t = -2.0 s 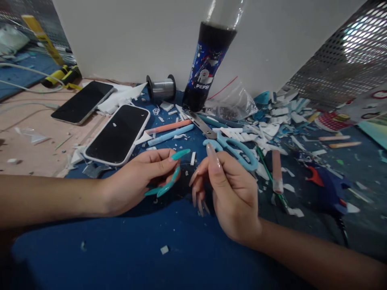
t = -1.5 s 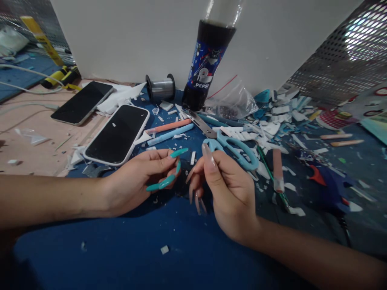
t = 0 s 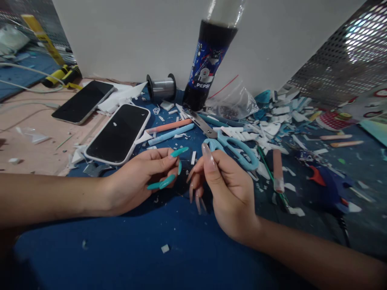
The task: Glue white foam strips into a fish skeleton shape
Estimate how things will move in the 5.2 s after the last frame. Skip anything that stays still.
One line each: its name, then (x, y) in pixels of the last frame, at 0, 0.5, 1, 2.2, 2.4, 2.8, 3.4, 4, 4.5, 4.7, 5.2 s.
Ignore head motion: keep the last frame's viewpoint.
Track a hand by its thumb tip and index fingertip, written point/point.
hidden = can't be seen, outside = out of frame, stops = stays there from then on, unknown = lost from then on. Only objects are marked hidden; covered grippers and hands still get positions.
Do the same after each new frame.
left hand: (181, 156)/(172, 172) (181, 157)/(173, 169) (179, 151)/(173, 164) (164, 138)/(159, 160) (173, 144)/(168, 165) (176, 149)/(175, 161) (190, 166)/(179, 167) (188, 173)/(182, 174) (192, 158)/(177, 173) (188, 151)/(175, 167) (187, 152)/(179, 169)
right hand: (205, 155)/(196, 178) (205, 154)/(196, 178) (197, 156)/(195, 179) (192, 157)/(186, 189) (222, 154)/(186, 180) (202, 159)/(200, 184) (217, 144)/(215, 172) (222, 147)/(220, 177) (222, 153)/(213, 182) (216, 156)/(205, 178) (208, 160)/(200, 185)

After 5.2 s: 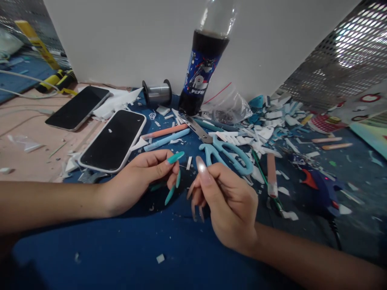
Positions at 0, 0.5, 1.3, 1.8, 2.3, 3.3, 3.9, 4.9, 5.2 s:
salmon-pink stick tool: (167, 130) (167, 130) (167, 130) (167, 130) (167, 130) (167, 130) (167, 130) (176, 143) (182, 144)
light blue stick tool: (167, 139) (167, 139) (167, 139) (167, 139) (167, 139) (167, 139) (167, 139) (174, 149) (178, 151)
left hand: (181, 160)/(173, 177) (181, 158)/(172, 178) (184, 158)/(171, 181) (187, 162)/(175, 177) (180, 164)/(167, 183) (177, 172)/(169, 187) (173, 157)/(164, 170) (174, 120)/(167, 119) (180, 135)/(166, 135)
right hand: (201, 169)/(193, 194) (201, 171)/(193, 194) (194, 176)/(196, 200) (197, 173)/(197, 196) (193, 177)/(196, 202) (196, 169)/(192, 192) (193, 168)/(193, 190) (196, 155)/(197, 177) (198, 156)/(198, 178)

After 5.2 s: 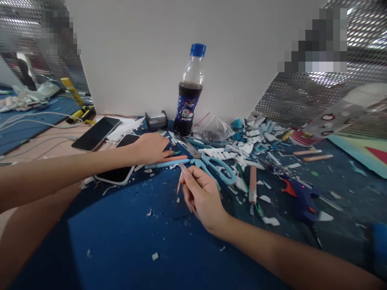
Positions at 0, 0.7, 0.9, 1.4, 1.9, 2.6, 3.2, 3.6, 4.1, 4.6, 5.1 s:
thin clear line: hidden hidden hidden hidden hidden (172, 174) (171, 176) (171, 176) (170, 177) (171, 185) hidden
left hand: (174, 152)/(163, 153) (169, 137)/(169, 138) (171, 140)/(170, 139) (168, 143)/(170, 148) (168, 156)/(161, 168) (169, 170)/(159, 184) (168, 172)/(160, 183) (170, 171)/(161, 182) (169, 170)/(160, 182) (170, 177)/(161, 191) (167, 197)/(154, 205)
right hand: (182, 167)/(183, 185) (181, 168)/(183, 187) (181, 167)/(183, 187) (181, 168)/(184, 188) (188, 167)/(187, 186) (181, 172)/(180, 193) (180, 175)/(177, 196) (177, 177)/(181, 199) (177, 177)/(179, 198) (171, 182)/(179, 201) (161, 186)/(172, 204)

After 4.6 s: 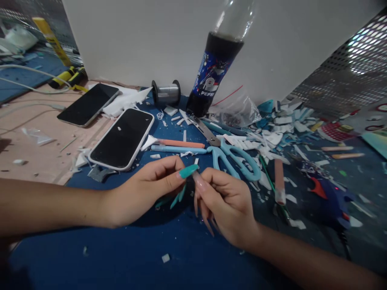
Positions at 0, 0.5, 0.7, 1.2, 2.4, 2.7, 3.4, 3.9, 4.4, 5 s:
left hand: (191, 171)/(177, 187) (187, 198)/(168, 204) (180, 162)/(170, 181) (185, 147)/(166, 160) (149, 145)/(154, 147) (148, 148)/(154, 148) (162, 139)/(165, 144) (193, 165)/(181, 182) (182, 163)/(177, 175) (157, 157)/(159, 171)
right hand: (191, 177)/(201, 201) (180, 183)/(191, 204) (194, 174)/(190, 197) (191, 169)/(193, 192) (190, 164)/(192, 190) (191, 165)/(193, 191) (192, 167)/(195, 193) (221, 162)/(211, 184) (221, 165)/(207, 186) (215, 161)/(205, 182)

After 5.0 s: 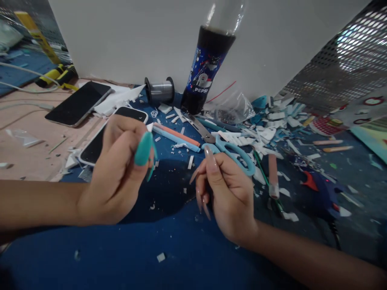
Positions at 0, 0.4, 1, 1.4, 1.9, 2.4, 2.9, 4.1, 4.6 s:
left hand: (149, 155)/(151, 170) (162, 176)/(170, 190) (163, 163)/(163, 178) (175, 192)/(176, 209) (177, 206)/(178, 208) (138, 143)/(147, 162) (173, 156)/(162, 175) (174, 162)/(169, 178) (176, 162)/(167, 180)
right hand: (207, 157)/(199, 179) (195, 164)/(191, 189) (191, 162)/(191, 188) (189, 164)/(192, 192) (187, 190)/(189, 207) (194, 165)/(188, 187) (196, 160)/(188, 184) (193, 164)/(186, 189) (191, 165)/(188, 188)

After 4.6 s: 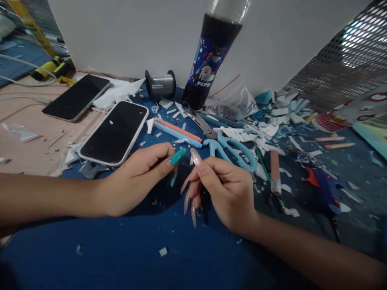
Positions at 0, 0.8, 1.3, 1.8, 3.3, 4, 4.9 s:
right hand: (194, 160)/(191, 184) (197, 159)/(191, 186) (194, 160)/(190, 184) (195, 160)/(191, 185) (196, 159)/(191, 184) (192, 161)/(190, 185) (185, 163)/(194, 194)

